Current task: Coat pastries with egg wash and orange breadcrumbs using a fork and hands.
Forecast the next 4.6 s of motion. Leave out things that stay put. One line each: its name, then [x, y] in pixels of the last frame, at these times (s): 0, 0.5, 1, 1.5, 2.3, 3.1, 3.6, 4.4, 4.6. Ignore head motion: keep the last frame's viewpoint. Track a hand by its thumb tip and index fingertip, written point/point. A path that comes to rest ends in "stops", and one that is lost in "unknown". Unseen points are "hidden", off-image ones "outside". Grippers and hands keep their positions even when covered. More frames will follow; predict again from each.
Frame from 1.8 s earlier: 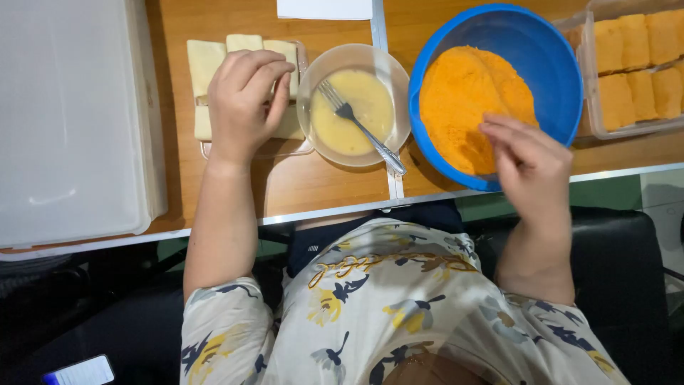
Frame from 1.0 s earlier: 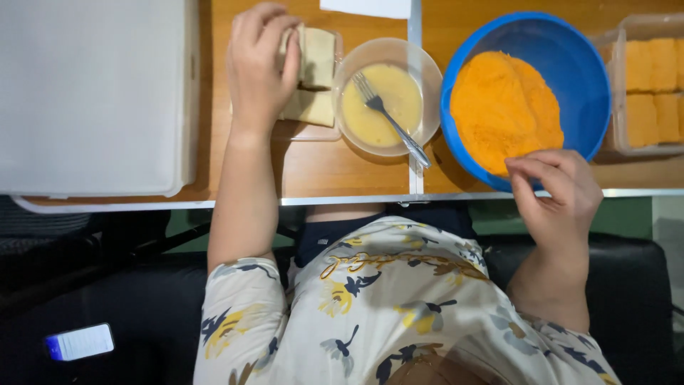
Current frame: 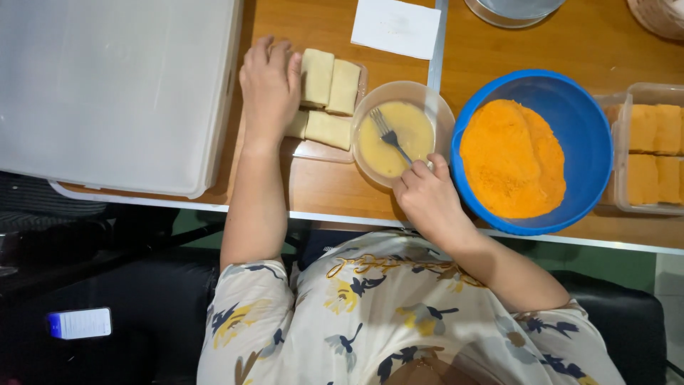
metal fork: [403, 153] [395, 171] stops
pale folded pastry: [316, 77] [316, 77] [316, 77] [320, 74] [319, 76] [321, 74] [324, 72] [335, 69] [351, 72]
left hand: [297, 56]/[287, 44] [301, 63]/[294, 42] [274, 43]/[273, 25] [277, 51]/[277, 32] [288, 57]/[290, 36] [321, 83]/[305, 37] [325, 83]/[309, 35] [337, 95]/[318, 35] [349, 98]/[341, 47]
right hand: [407, 191]/[406, 189] [399, 208]/[396, 177] [341, 121]/[330, 109] [318, 64]/[315, 33] [319, 76]/[305, 52] [338, 68]/[326, 42] [336, 78]/[327, 51] [342, 79]/[343, 52] [367, 78]/[368, 61]

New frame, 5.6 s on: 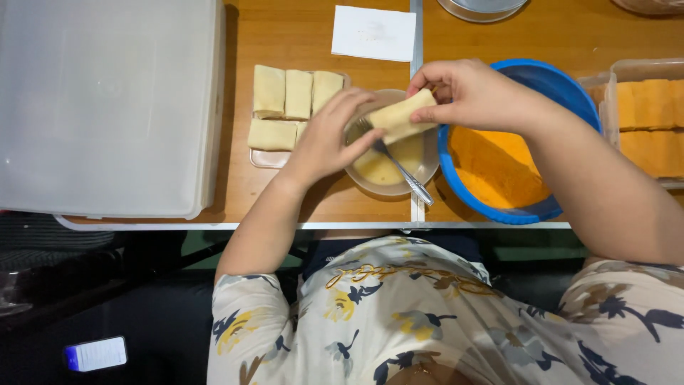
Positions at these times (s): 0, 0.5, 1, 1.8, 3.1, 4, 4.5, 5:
metal fork: [397, 163] [397, 163] [397, 163] [384, 165] [429, 161] [409, 176] [426, 165] [423, 163]
pale folded pastry: [403, 117] [402, 124] [404, 143] [398, 143] [396, 143] [372, 158] stops
left hand: [381, 132]/[373, 96] [383, 164]/[394, 149] [369, 143]/[375, 130] [365, 139]/[372, 123] [362, 136]/[370, 124] [351, 136]/[367, 124] stops
right hand: [415, 121]/[411, 101] [422, 126]/[407, 108] [413, 141]/[394, 140] [410, 202]/[410, 183] [442, 211]/[441, 169] [447, 225]/[433, 186] [440, 212]/[438, 176] [436, 210]/[435, 173]

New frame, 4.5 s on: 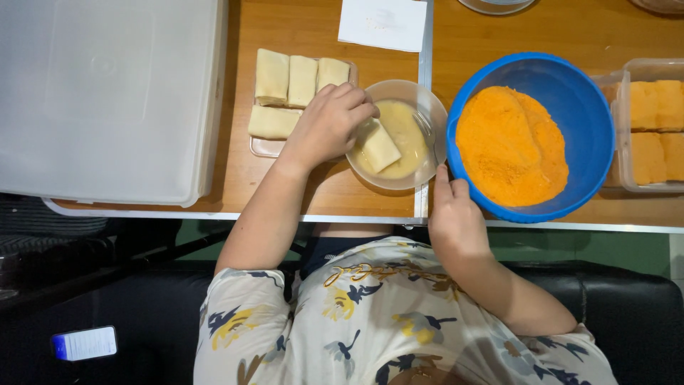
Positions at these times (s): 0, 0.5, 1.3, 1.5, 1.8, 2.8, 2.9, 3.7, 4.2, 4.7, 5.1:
metal fork: [435, 153] [434, 151] [418, 172] [397, 188] [390, 183] [407, 170] [408, 169] [425, 184] [428, 162] [425, 132] [431, 112]
pale folded pastry: [377, 145] [374, 147] [372, 147] [378, 147] [378, 146] [384, 131] [384, 129] [390, 157] [388, 150] [387, 124] [383, 120]
left hand: [356, 123]/[371, 115] [360, 124]/[372, 116] [365, 123]/[369, 117] [365, 124]/[372, 117] [357, 130]/[371, 119] [360, 131]/[369, 120] [360, 131]/[368, 119] [367, 150]/[374, 143] [366, 143]/[373, 134] [369, 126]/[367, 114] [366, 122]/[367, 109]
right hand: [443, 204]/[442, 168] [440, 202]/[440, 164] [443, 199]/[445, 185] [423, 208]/[422, 197] [413, 204]/[413, 195] [414, 188]/[420, 174] [415, 187]/[417, 171] [442, 198]/[442, 186] [450, 166]/[450, 162] [452, 136]/[453, 130] [451, 123]/[455, 117]

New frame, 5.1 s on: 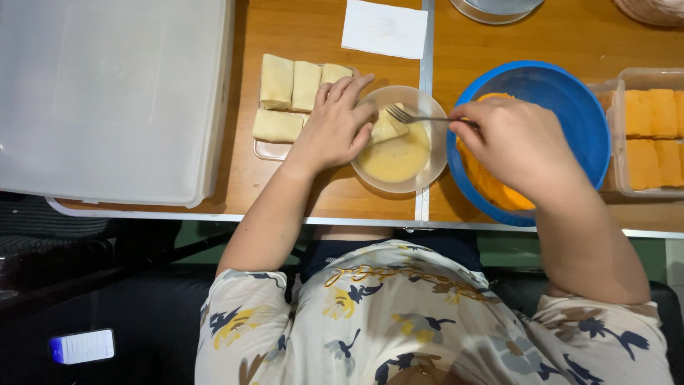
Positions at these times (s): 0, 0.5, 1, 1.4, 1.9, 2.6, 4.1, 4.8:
metal fork: [433, 119] [426, 105] [428, 139] [443, 151] [433, 186] [438, 133] [438, 163] [437, 184]
pale folded pastry: [386, 126] [385, 127] [387, 147] [394, 168] [395, 163] [400, 146] [395, 149] [383, 156]
left hand: [369, 129]/[370, 115] [356, 124]/[370, 106] [353, 123]/[368, 106] [357, 126]/[373, 114] stops
right hand: [453, 130]/[457, 124] [466, 130]/[445, 109] [465, 161]/[444, 145] [486, 179]/[463, 160] [474, 214]/[448, 189] [475, 163]/[457, 141] [462, 198]/[446, 174] [502, 223]/[467, 188]

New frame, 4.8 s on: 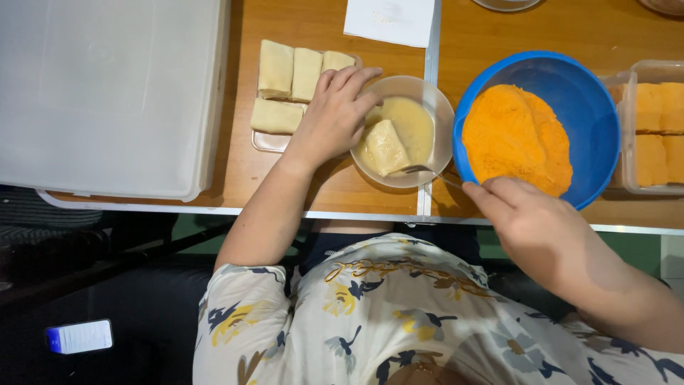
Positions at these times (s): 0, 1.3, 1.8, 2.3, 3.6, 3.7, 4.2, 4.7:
metal fork: [440, 176] [449, 135] [439, 101] [426, 109] [424, 112] [428, 110] [431, 121] [426, 124]
pale folded pastry: [386, 148] [383, 133] [389, 136] [388, 157] [393, 159] stops
left hand: [362, 115]/[376, 103] [369, 118]/[371, 111] [369, 136]/[382, 106] [395, 130]/[401, 105] [388, 172]/[386, 128] [389, 182]/[383, 131] [387, 193]/[385, 136] [387, 193]/[386, 136]
right hand: [506, 218]/[471, 181] [480, 169]/[468, 143] [478, 83]/[463, 86] [452, 102]/[447, 92] [440, 108]/[441, 103] [448, 103]/[443, 98] [450, 111]/[440, 109] [443, 120]/[438, 114]

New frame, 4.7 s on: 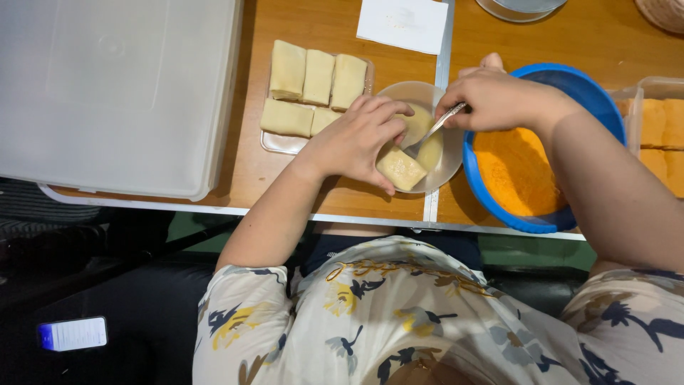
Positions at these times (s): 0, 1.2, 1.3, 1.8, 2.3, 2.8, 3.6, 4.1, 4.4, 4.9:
metal fork: [432, 130] [425, 131] [427, 129] [442, 112] [505, 96] [584, 137] [554, 131] [416, 155] [405, 161] [407, 165]
pale folded pastry: [401, 168] [398, 169] [399, 169] [403, 141] [443, 119] [515, 143] stops
left hand: [393, 198]/[393, 141] [406, 190]/[393, 139] [403, 168]/[390, 127] [379, 159]/[377, 113] [372, 146]/[369, 104] [372, 144]/[370, 108] [371, 137]/[367, 101] [374, 131]/[369, 100] [376, 127]/[372, 101] [370, 119]/[371, 98]
right hand: [448, 128]/[443, 121] [442, 128]/[438, 122] [444, 127]/[440, 119] [464, 109]/[459, 100] [531, 102]/[524, 87] [609, 146]/[607, 133] [608, 153]/[615, 134] [435, 186]/[428, 154] [425, 197]/[422, 164] [424, 210]/[416, 175]

